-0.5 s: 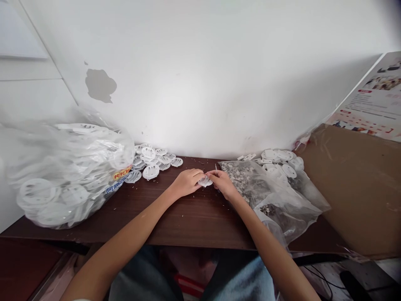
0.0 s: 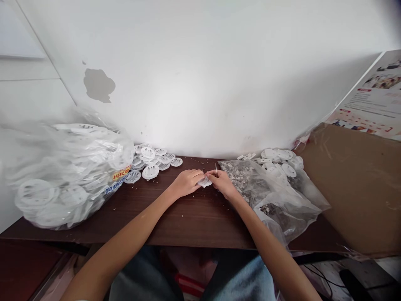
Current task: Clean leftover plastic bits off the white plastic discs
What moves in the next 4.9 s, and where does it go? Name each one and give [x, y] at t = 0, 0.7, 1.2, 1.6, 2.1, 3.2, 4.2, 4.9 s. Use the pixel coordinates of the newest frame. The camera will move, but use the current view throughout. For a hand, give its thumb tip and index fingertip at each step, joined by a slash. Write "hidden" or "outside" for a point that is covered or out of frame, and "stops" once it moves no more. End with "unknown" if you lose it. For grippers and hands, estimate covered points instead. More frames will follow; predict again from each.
white plastic disc: [205, 181] [201, 167] [192, 161] [197, 166] [199, 169] stops
left hand: [202, 181]/[205, 179] [203, 173]/[203, 168] [197, 163]/[194, 163] [200, 167]/[200, 165] [201, 171]/[202, 169] [202, 174]/[204, 170] stops
right hand: [206, 175]/[206, 177] [214, 165]/[209, 172] [208, 171]/[207, 179] [209, 170]/[212, 179] [205, 174]/[204, 178] [203, 176]/[204, 184] stops

